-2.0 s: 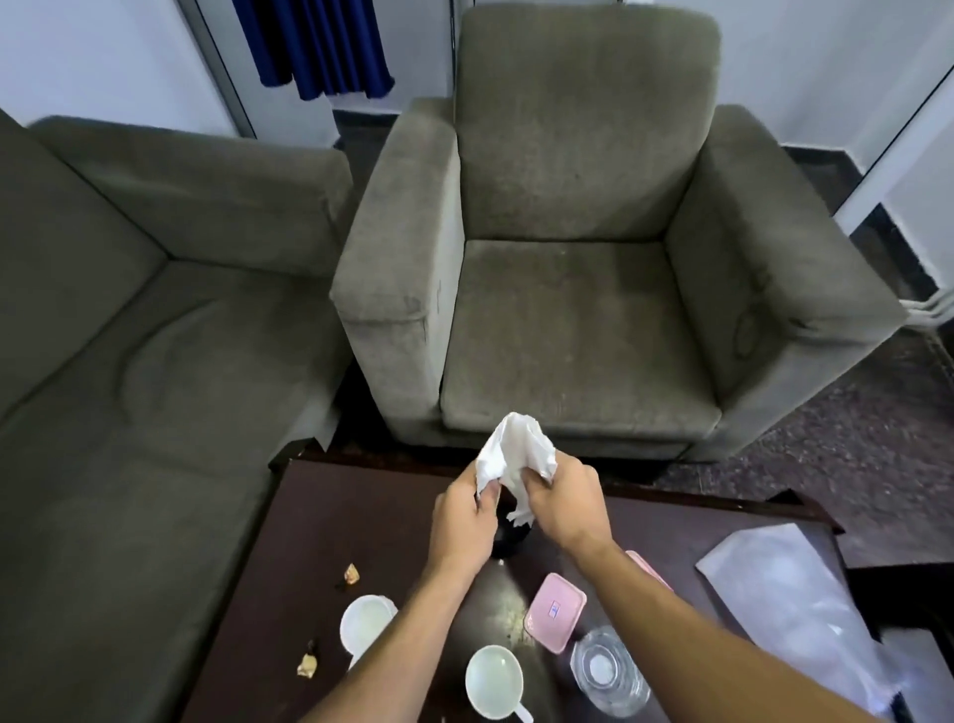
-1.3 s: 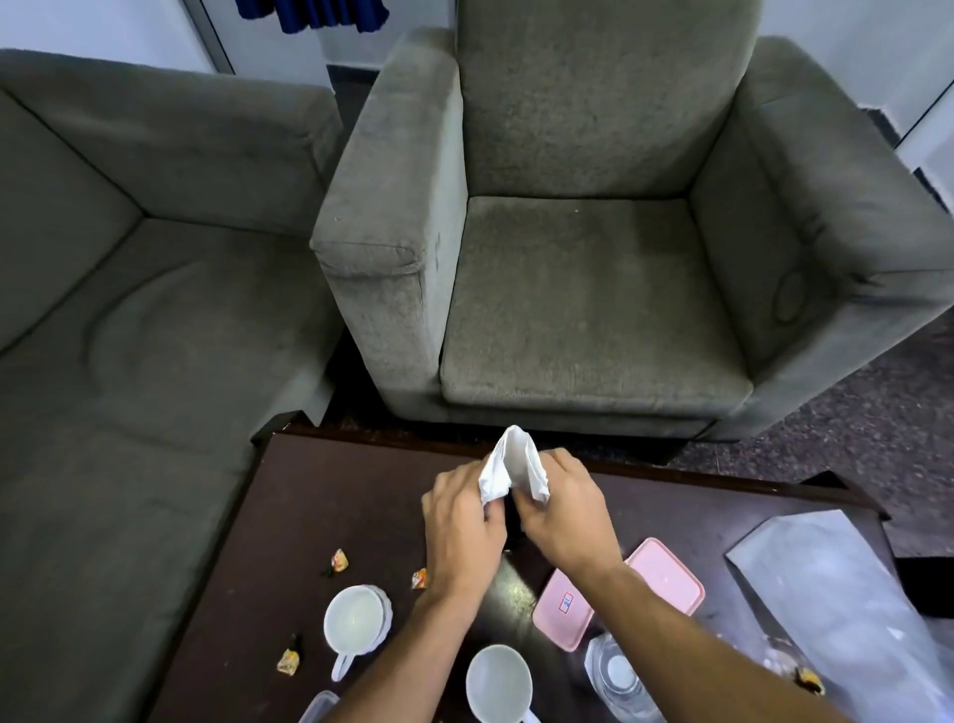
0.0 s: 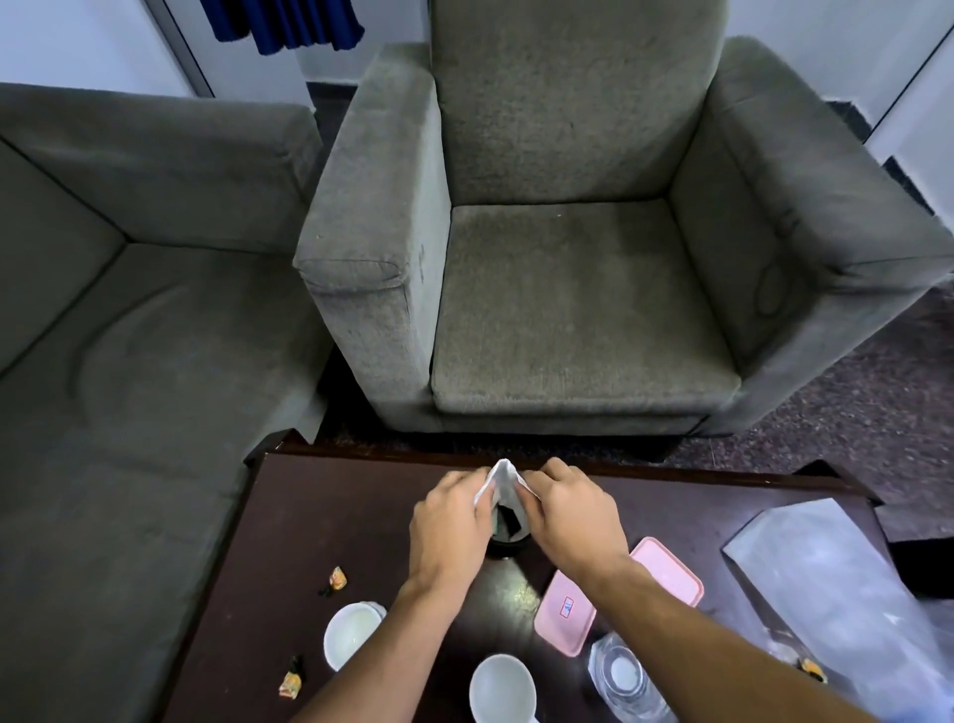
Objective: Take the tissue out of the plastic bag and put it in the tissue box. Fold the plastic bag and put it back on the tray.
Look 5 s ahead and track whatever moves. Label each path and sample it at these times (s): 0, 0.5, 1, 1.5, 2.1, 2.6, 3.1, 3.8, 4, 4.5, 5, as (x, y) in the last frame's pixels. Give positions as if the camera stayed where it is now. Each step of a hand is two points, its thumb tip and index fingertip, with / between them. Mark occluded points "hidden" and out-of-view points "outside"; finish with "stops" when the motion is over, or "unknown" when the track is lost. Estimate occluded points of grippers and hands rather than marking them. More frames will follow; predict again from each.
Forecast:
clear plastic bag with blue zip: (838, 604) (838, 604) (838, 604) (838, 604) (902, 613) outside outside hidden hidden hidden hidden
left hand: (489, 484)/(491, 481) (500, 456)/(482, 423) (801, 465)/(780, 433) outside (921, 632)/(897, 600) outside outside unknown
right hand: (515, 481)/(523, 490) (539, 457)/(542, 428) (843, 476)/(787, 459) outside outside outside unknown

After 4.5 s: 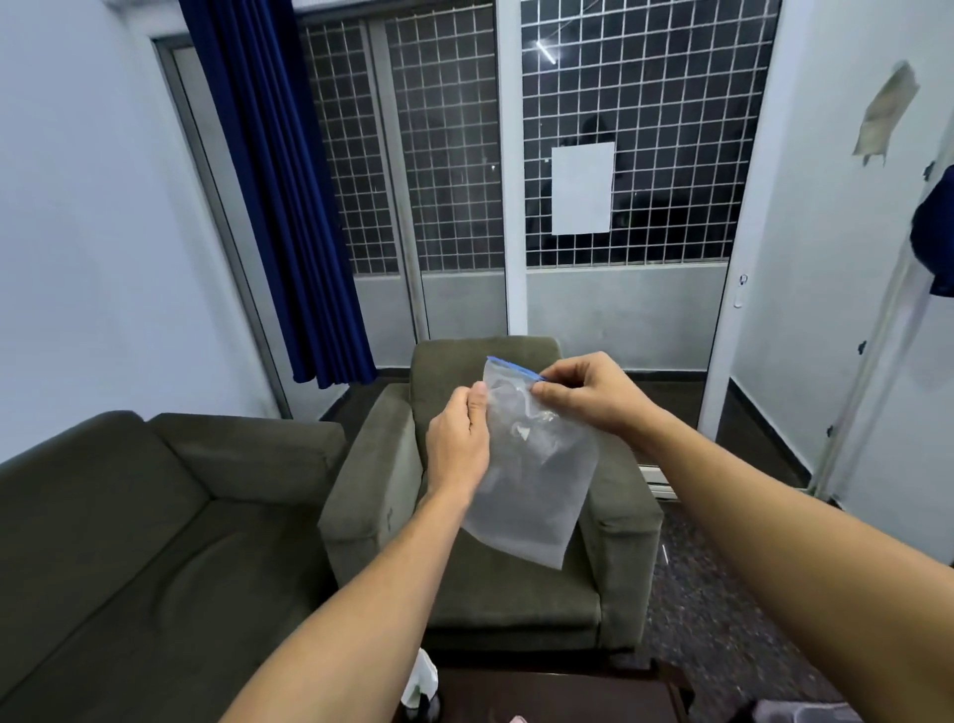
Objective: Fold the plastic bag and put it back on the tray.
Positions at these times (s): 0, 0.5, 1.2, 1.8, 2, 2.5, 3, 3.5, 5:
clear plastic bag with blue zip: (532, 465) (527, 459) (522, 476) (546, 459) (559, 475) (549, 486) (567, 441) (587, 477) (886, 670)
left hand: (476, 383)/(481, 414) (487, 380)/(494, 400) (462, 386)/(477, 408) (489, 458)/(496, 454) (471, 470)/(511, 472) (501, 465)/(520, 451) (536, 455)/(532, 432) (512, 465)/(557, 468) (868, 638)/(870, 656)
right hand: (537, 390)/(535, 396) (527, 410)/(525, 415) (554, 453)/(562, 461) (593, 452)/(575, 447) (620, 462)/(595, 457) (569, 488)/(586, 448) (581, 439)/(569, 427) (625, 461)/(597, 460) (909, 695)/(885, 663)

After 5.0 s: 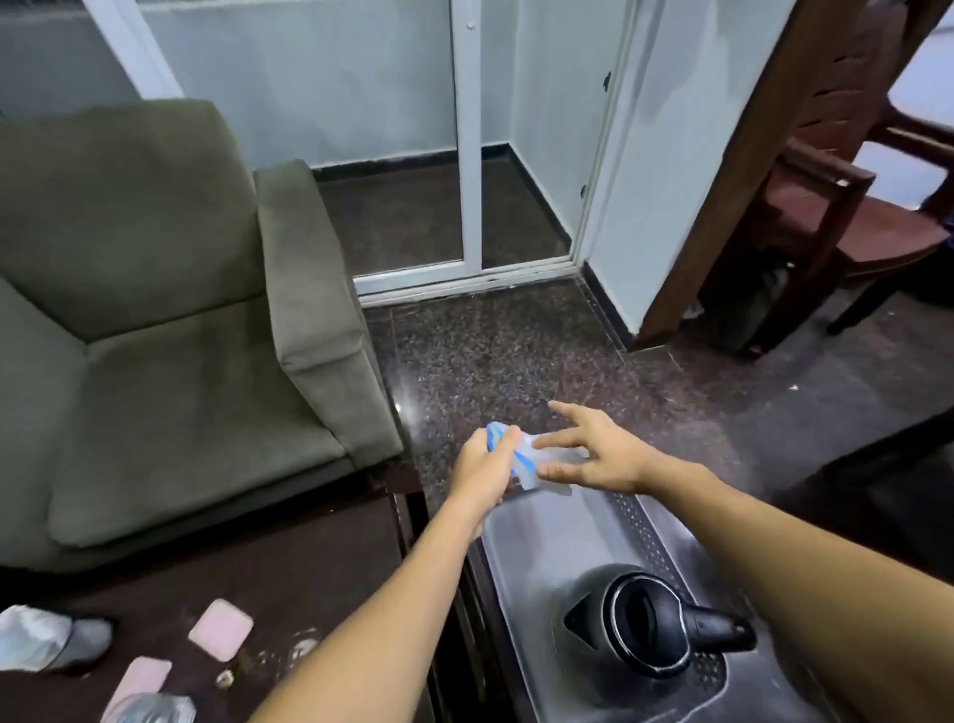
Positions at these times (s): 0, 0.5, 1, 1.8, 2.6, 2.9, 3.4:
clear plastic bag with blue zip: (525, 456) (570, 508) (570, 508) (555, 491) (536, 490) (534, 495) (500, 513)
left hand: (514, 427)/(518, 443) (559, 508)/(554, 492) (549, 468)/(548, 497) (555, 515)/(528, 471) (506, 502)/(503, 488) (501, 492)/(495, 472) (464, 503)/(429, 452)
right hand: (541, 475)/(534, 442) (585, 506)/(582, 489) (589, 510)/(584, 505) (580, 496)/(583, 485) (563, 479)/(557, 466) (562, 483)/(563, 458) (526, 509)/(487, 414)

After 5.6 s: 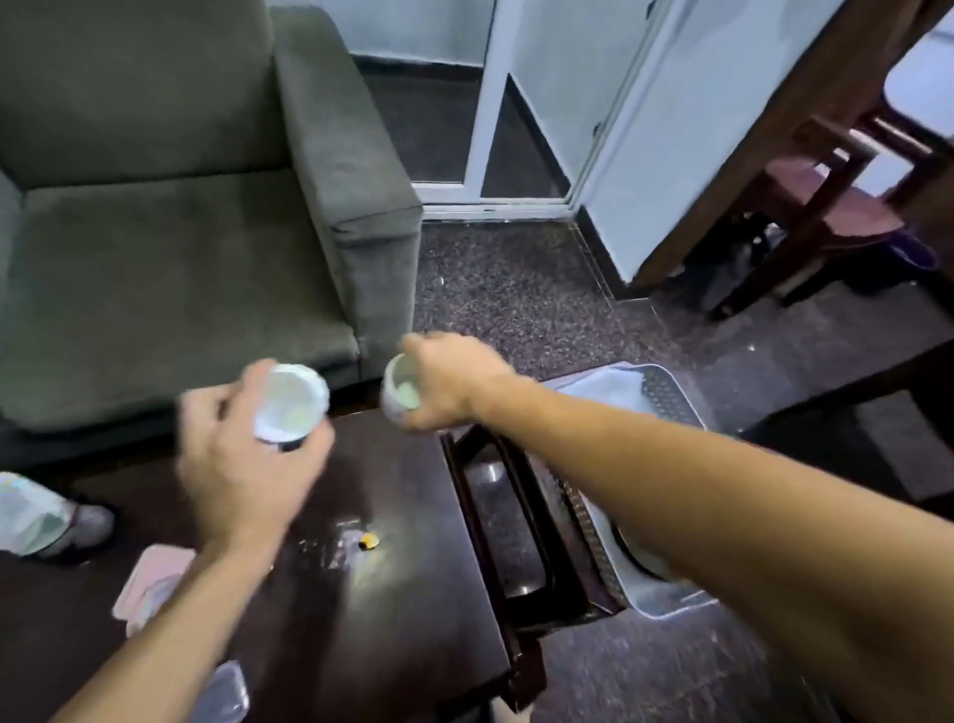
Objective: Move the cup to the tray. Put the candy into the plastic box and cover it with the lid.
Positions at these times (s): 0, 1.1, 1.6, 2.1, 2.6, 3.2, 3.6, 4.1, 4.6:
white cup: (291, 404) (628, 425) (631, 409) (593, 433) hidden hidden hidden hidden hidden
white cup: (401, 388) (633, 423) (636, 417) hidden hidden hidden hidden hidden hidden
small clear plastic box: (221, 696) (221, 696) (221, 696) (221, 696) (221, 696) (221, 696) (180, 702) outside outside
left hand: (309, 421)/(257, 367) (599, 449)/(594, 412) (599, 429)/(587, 395) (453, 376)/(441, 368) outside (137, 691)/(124, 661) (127, 718)/(133, 701) outside outside
right hand: (391, 411)/(409, 368) (650, 443)/(625, 405) (646, 448)/(625, 392) (496, 375)/(506, 370) (24, 590)/(28, 604) (179, 524)/(208, 504) (155, 535)/(173, 526) outside outside

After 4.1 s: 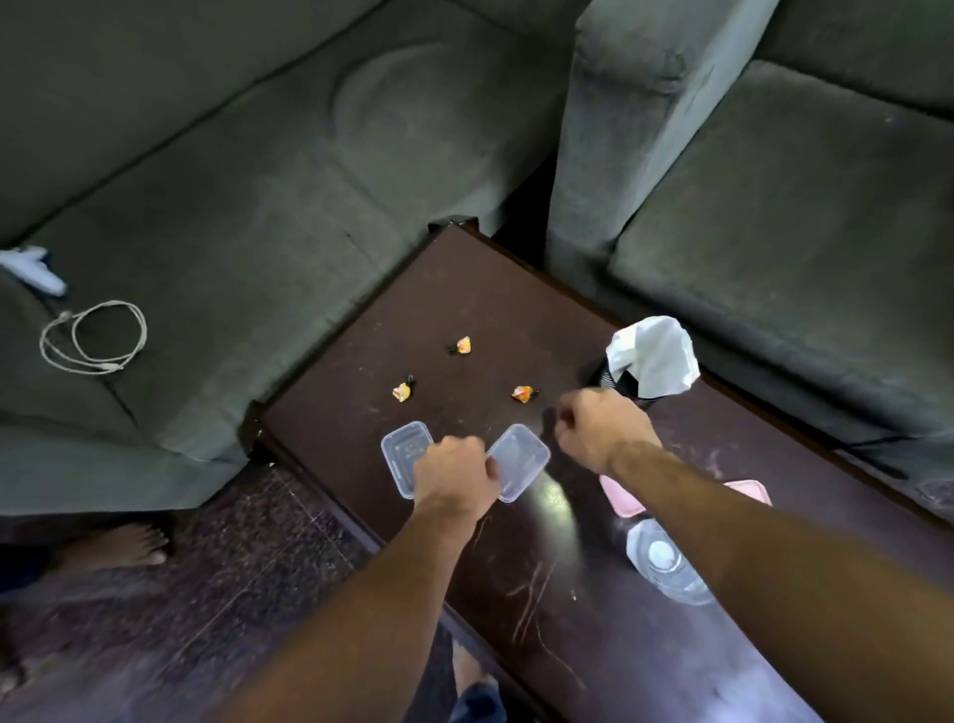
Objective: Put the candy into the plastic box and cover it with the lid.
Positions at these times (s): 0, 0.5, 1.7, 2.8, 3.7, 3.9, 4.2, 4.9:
small clear plastic box: (516, 461) (513, 460) (504, 467) (529, 468) (530, 483) (532, 484) (528, 482) (539, 455)
pink lid: (622, 495) (622, 495) (622, 495) (577, 442) (535, 475) (536, 475) (530, 474) (543, 446)
orange wrapped candy: (523, 394) (504, 387) hidden hidden hidden hidden hidden hidden
left hand: (490, 451)/(474, 456) (413, 392)/(402, 372) (508, 472)/(484, 448) (505, 454)/(499, 456) (525, 459)/(518, 478) (525, 460)/(519, 475) (525, 464)/(524, 477) (534, 431)/(528, 452)
right hand: (565, 421)/(561, 425) (509, 391)/(501, 380) (506, 461)/(502, 447) (561, 491)/(602, 422) (540, 524)/(540, 445) (543, 520)/(542, 444) (550, 503)/(543, 438) (524, 491)/(570, 417)

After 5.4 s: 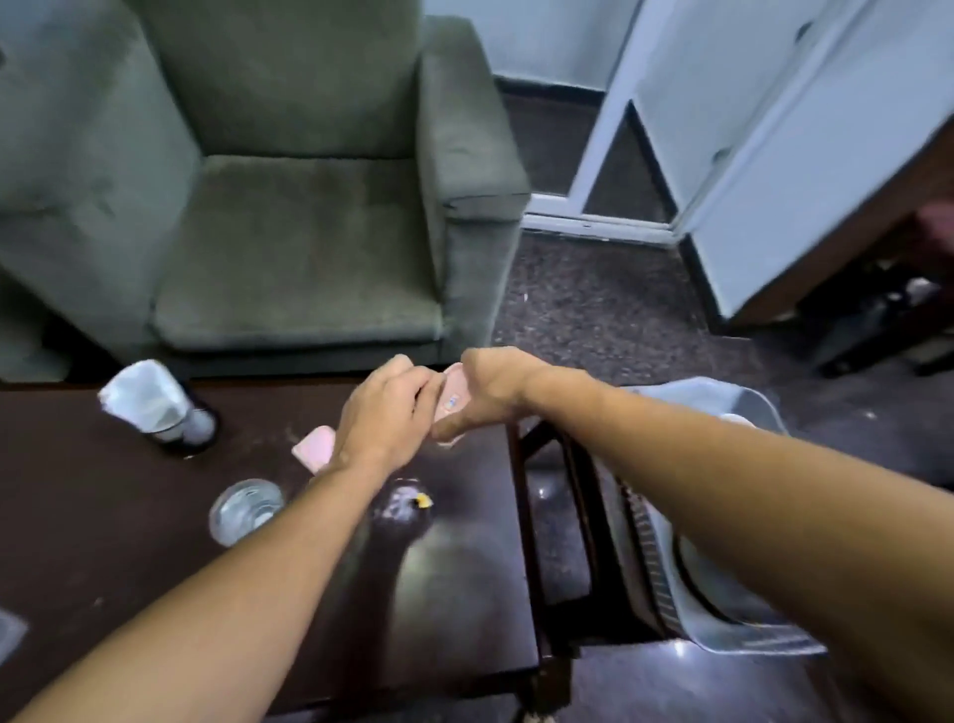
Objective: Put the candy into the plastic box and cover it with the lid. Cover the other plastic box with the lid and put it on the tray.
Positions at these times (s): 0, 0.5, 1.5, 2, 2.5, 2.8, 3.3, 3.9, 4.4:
small clear plastic box: (452, 408) (718, 457) (692, 487) (689, 487) (688, 482) hidden hidden hidden hidden
pink lid: (452, 400) (721, 451) (694, 483) (689, 483) (688, 478) hidden hidden hidden hidden
orange wrapped candy: (422, 501) (422, 501) (422, 501) (422, 501) (422, 501) (422, 501) (403, 491) (380, 478) hidden
left hand: (437, 380)/(432, 398) (704, 425)/(676, 439) (682, 502)/(658, 467) (660, 484)/(664, 475) (674, 437)/(653, 427) (430, 395)/(422, 389) (342, 520)/(351, 495) (341, 493)/(344, 479) (106, 469)/(103, 442)
right hand: (430, 435)/(462, 394) (734, 438)/(719, 434) (696, 476)/(706, 482) (700, 491)/(700, 481) (674, 426)/(703, 434) (428, 384)/(440, 386) (400, 496)/(403, 482) (391, 484)/(379, 481) (144, 461)/(134, 460)

